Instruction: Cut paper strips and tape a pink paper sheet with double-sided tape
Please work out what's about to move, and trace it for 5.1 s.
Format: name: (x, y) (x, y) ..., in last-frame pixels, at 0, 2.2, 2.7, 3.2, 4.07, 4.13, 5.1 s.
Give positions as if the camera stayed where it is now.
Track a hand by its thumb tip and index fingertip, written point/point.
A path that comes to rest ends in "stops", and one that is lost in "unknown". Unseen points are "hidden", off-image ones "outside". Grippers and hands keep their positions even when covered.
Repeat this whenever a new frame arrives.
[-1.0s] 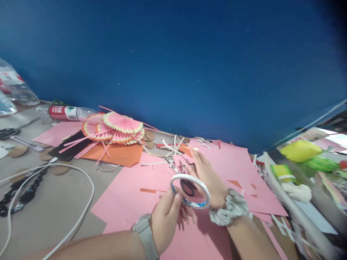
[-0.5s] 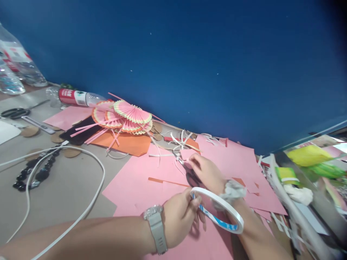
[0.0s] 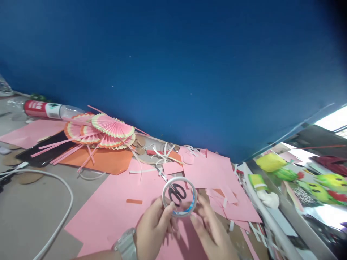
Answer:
white double-sided tape roll: (179, 196) hidden (190, 234) (191, 232) (190, 234) (192, 237) (187, 235)
right hand: (197, 205)/(192, 191) (216, 210)/(212, 212) (206, 230)/(202, 222) (198, 232)/(196, 211) (196, 238)/(192, 236) (199, 237)/(194, 235) (199, 228)/(196, 222)

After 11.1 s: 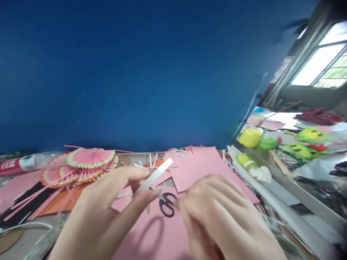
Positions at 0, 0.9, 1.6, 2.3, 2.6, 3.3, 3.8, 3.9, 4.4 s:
white double-sided tape roll: (154, 178) (171, 197) (153, 220) (171, 204) (170, 201) (196, 202) (203, 228) (204, 225) (201, 215)
left hand: (152, 192)/(150, 177) (146, 199)/(156, 189) (148, 202)/(158, 200) (131, 202)/(141, 171) (140, 210)/(133, 222) (136, 211)/(123, 233) (130, 248)/outside (131, 245)/(126, 259) (131, 246)/outside
right hand: (189, 209)/(173, 213) (261, 189)/(225, 133) (169, 215)/(170, 202) (191, 202)/(178, 211) (182, 203)/(172, 205) (210, 220)/(201, 215) (205, 241)/(201, 240) (204, 238)/(199, 237) (200, 230)/(201, 237)

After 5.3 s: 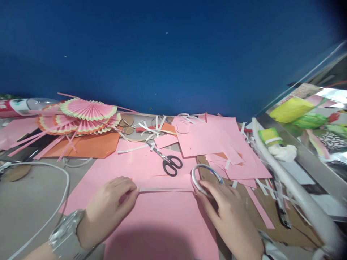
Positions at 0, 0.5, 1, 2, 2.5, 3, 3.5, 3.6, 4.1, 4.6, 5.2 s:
pink paper sheet: (162, 220) (158, 226) (157, 231) (155, 233) (155, 233) (155, 233) (155, 233) (155, 233) (155, 233) (155, 233) (161, 241)
left hand: (137, 188)/(131, 200) (135, 192)/(129, 203) (136, 198)/(131, 211) (138, 194)/(133, 205) (139, 191)/(134, 201) (139, 194)/(134, 204) (140, 198)/(137, 208) (140, 197)/(137, 208) (131, 177)/(131, 192) (138, 218)/(140, 183) (135, 252)/(136, 218)
right hand: (202, 191)/(199, 185) (196, 194)/(202, 202) (200, 200)/(204, 198) (202, 194)/(211, 204) (201, 194)/(209, 203) (205, 195)/(211, 200) (163, 198)/(157, 187) (154, 196)/(153, 198) (152, 193)/(157, 202) (150, 194)/(156, 202) (156, 193)/(160, 205)

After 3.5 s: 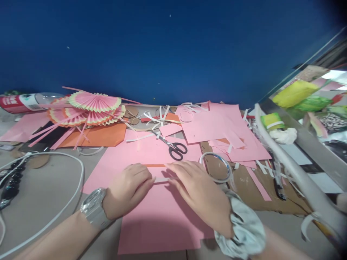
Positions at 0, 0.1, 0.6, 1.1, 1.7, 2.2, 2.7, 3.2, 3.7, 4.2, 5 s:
pink paper sheet: (164, 209) (164, 209) (164, 209) (164, 209) (172, 214) (165, 218) (160, 210) stops
left hand: (152, 179)/(149, 188) (152, 178)/(149, 188) (143, 161)/(143, 174) (151, 195)/(151, 167) (150, 222)/(149, 196) (146, 215)/(151, 196) (145, 214)/(152, 191) (149, 219)/(150, 194) (148, 217)/(151, 194) (147, 217)/(151, 195) (147, 216)/(149, 196)
right hand: (172, 178)/(166, 169) (164, 177)/(163, 179) (162, 174)/(167, 183) (160, 176)/(166, 183) (165, 175)/(170, 185) (158, 180)/(164, 190) stops

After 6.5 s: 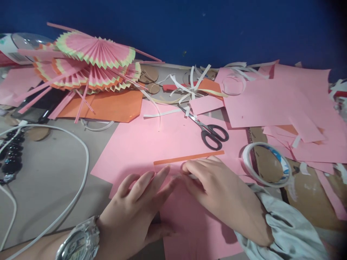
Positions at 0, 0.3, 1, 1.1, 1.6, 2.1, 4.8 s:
pink paper sheet: (195, 221) (195, 221) (195, 221) (195, 221) (195, 221) (195, 221) (213, 222)
left hand: (170, 217)/(175, 180) (174, 226)/(172, 180) (170, 219)/(175, 184) (170, 219)/(174, 183) (170, 216)/(174, 183) (167, 210)/(171, 181) (170, 219)/(175, 176)
right hand: (186, 172)/(192, 183) (183, 172)/(191, 183) (185, 171)/(195, 183) (184, 171)/(193, 183) (184, 172)/(193, 183) (184, 172)/(192, 182) (204, 168)/(213, 188)

